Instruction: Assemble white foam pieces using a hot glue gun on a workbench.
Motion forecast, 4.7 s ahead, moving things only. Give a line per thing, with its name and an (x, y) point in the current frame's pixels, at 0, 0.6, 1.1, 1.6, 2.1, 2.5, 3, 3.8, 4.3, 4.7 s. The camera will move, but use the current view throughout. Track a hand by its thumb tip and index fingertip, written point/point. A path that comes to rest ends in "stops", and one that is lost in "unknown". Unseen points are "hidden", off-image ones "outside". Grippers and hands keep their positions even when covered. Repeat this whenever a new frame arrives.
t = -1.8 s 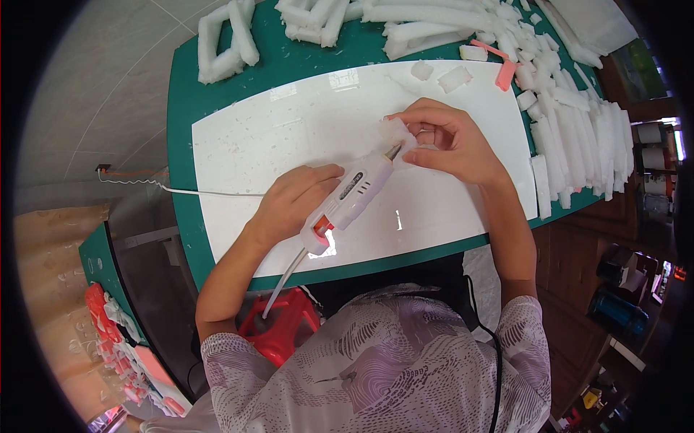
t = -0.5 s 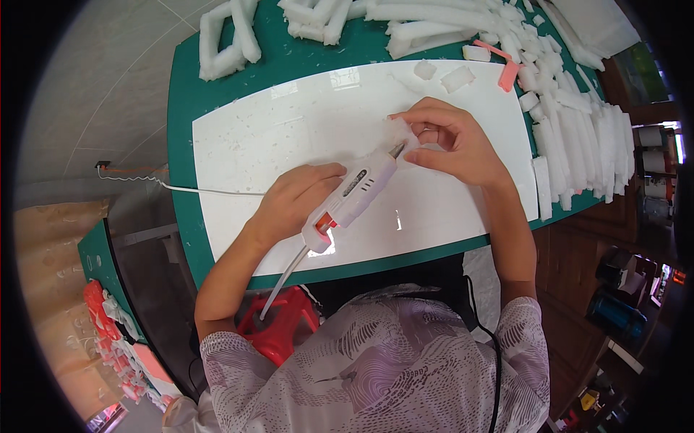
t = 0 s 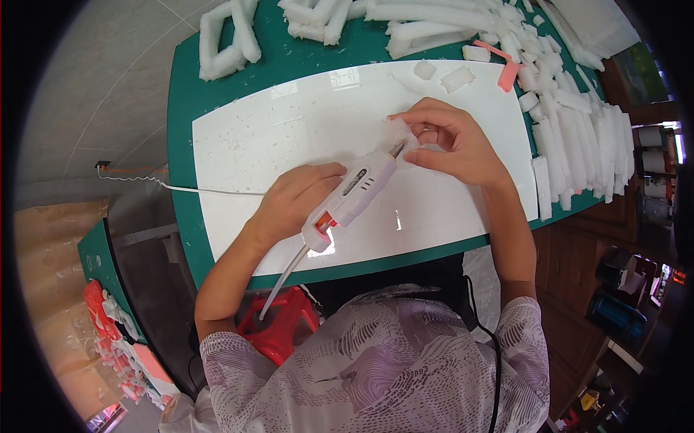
white hot glue gun: (351, 195) (351, 194) (351, 194) (351, 194) (350, 194) (350, 194) (347, 196) (339, 187) (332, 176) (328, 170)
left hand: (330, 200)/(334, 181) (331, 201)/(335, 182) (329, 200)/(335, 181) (330, 202)/(337, 181) (330, 204)/(337, 182) (330, 205)/(337, 182) (333, 209)/(341, 186) (344, 221)/(344, 187) (327, 214)/(342, 204) (313, 205)/(336, 202)

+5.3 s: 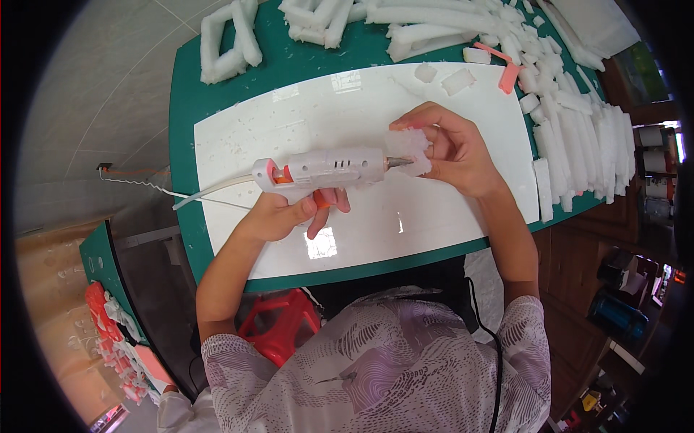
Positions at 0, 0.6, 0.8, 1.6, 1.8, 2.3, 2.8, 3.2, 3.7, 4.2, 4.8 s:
white hot glue gun: (323, 169) (310, 159) (306, 162) (335, 183) (340, 185) (340, 188) (341, 189) (342, 190) (342, 192) (344, 193) (284, 139)
small white foam block: (404, 141) (411, 134) (408, 128) (397, 126) (397, 125) (405, 114) (407, 114) (403, 115) (400, 116) (404, 108) (408, 104)
small white foam block: (418, 165) (420, 158) (414, 150) (401, 147) (401, 147) (407, 137) (409, 136) (405, 137) (401, 139) (404, 127) (410, 122)
left hand: (302, 205)/(329, 203) (288, 198)/(318, 197) (289, 199)/(317, 194) (347, 215)/(337, 174) (332, 207)/(335, 181) (326, 204)/(330, 177) (326, 204)/(331, 178) (328, 205)/(331, 179) (328, 206)/(330, 180) (327, 208)/(332, 182) (300, 158)/(284, 135)
right hand: (411, 176)/(401, 125) (418, 173)/(407, 121) (415, 164)/(400, 114) (401, 160)/(394, 118) (402, 159)/(395, 119) (410, 154)/(402, 106) (409, 152)/(401, 107) (406, 158)/(398, 108) (402, 154)/(397, 107) (404, 146)/(400, 98) (411, 138)/(406, 94)

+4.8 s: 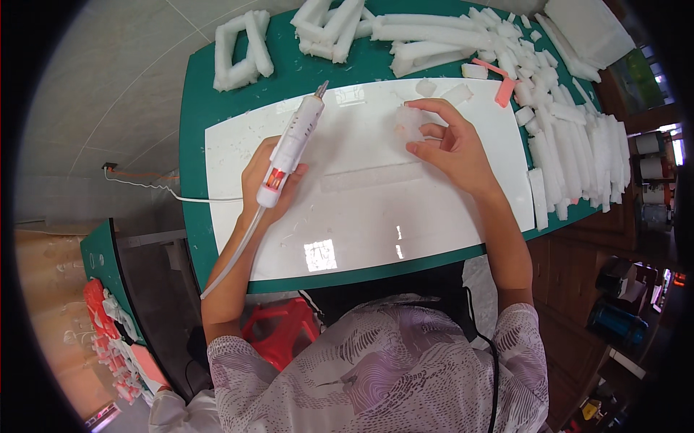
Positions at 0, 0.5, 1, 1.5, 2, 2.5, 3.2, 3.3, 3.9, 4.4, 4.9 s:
white hot glue gun: (292, 147) (299, 138) (299, 136) (304, 134) (308, 135) (311, 137) (316, 136) (317, 138) (327, 139) (341, 144) (342, 145)
small white foam block: (409, 117) (409, 125) (426, 126) (441, 124) (446, 115) (478, 126) (475, 150) (458, 157) (431, 163) (426, 166) (425, 166)
small white foam block: (410, 133) (398, 132) (404, 133) (424, 146) (417, 141) hidden hidden hidden (455, 160) (449, 166) (444, 169)
right hand: (411, 148)/(407, 107) (415, 143)/(405, 113) (429, 142)/(420, 118) (448, 127)/(435, 114) (453, 114)/(442, 106) (486, 121)/(473, 118) (479, 157)/(476, 139) (462, 164)/(459, 144) (439, 171)/(437, 152) (433, 173)/(431, 156) (430, 173)/(427, 157)

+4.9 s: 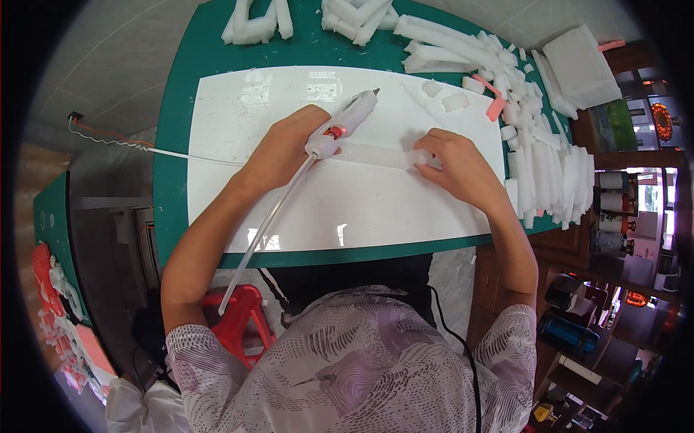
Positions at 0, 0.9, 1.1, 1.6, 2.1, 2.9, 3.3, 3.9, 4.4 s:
white hot glue gun: (342, 123) (342, 126) (343, 126) (346, 124) (342, 125) (342, 123) (343, 125) (331, 123) (318, 120)
small white foam block: (435, 163) hidden hidden hidden hidden hidden (470, 148) (457, 165) (463, 159)
right hand: (421, 165)/(420, 150) (423, 167)/(421, 153) (420, 168)/(423, 157) (416, 169)/(422, 160) (413, 171)/(418, 161) (424, 183)/(419, 138) (490, 135)/(482, 139) (465, 153)/(465, 152) (466, 134)/(460, 141)

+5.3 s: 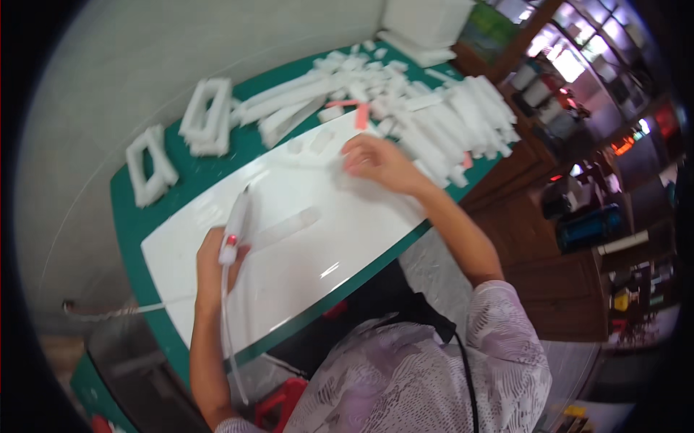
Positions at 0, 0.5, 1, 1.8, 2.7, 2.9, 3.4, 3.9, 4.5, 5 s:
small white foam block: (347, 180) (360, 186) (378, 187) (383, 187) (383, 187) (383, 187) (383, 192) (307, 220) (307, 207) (306, 210)
right hand: (346, 164)/(340, 162) (365, 150)/(358, 160) (380, 139)/(382, 157) (388, 170)/(383, 155) (390, 177)/(380, 152) (386, 185)/(375, 160) (384, 200)/(374, 180) (324, 225)/(306, 201) (317, 211)/(301, 196) (318, 211)/(301, 199)

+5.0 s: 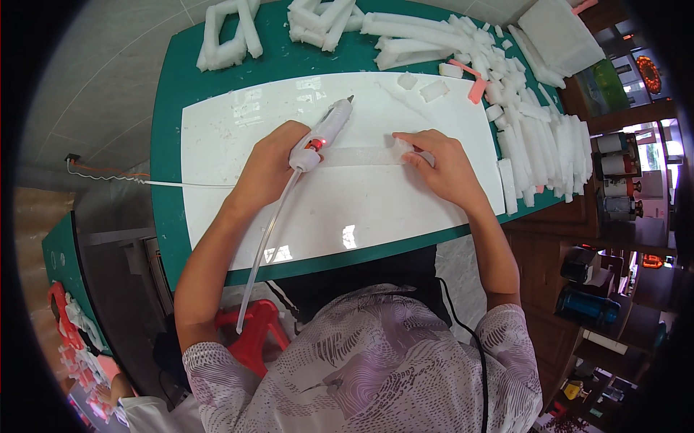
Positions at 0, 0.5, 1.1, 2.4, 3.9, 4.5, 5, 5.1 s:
white hot glue gun: (322, 133) (321, 135) (322, 135) (313, 128) (334, 190) stops
small white foam block: (401, 149) (428, 151) (430, 154) (463, 171) hidden (422, 175) (430, 171) (431, 171)
left hand: (312, 158)/(309, 138) (310, 159)/(309, 139) (312, 158)/(309, 140) (313, 156)/(302, 140) (334, 213)/(331, 203) stops
right hand: (408, 157)/(397, 136) (428, 154)/(414, 138) (443, 156)/(442, 136) (461, 185)/(468, 158) unknown

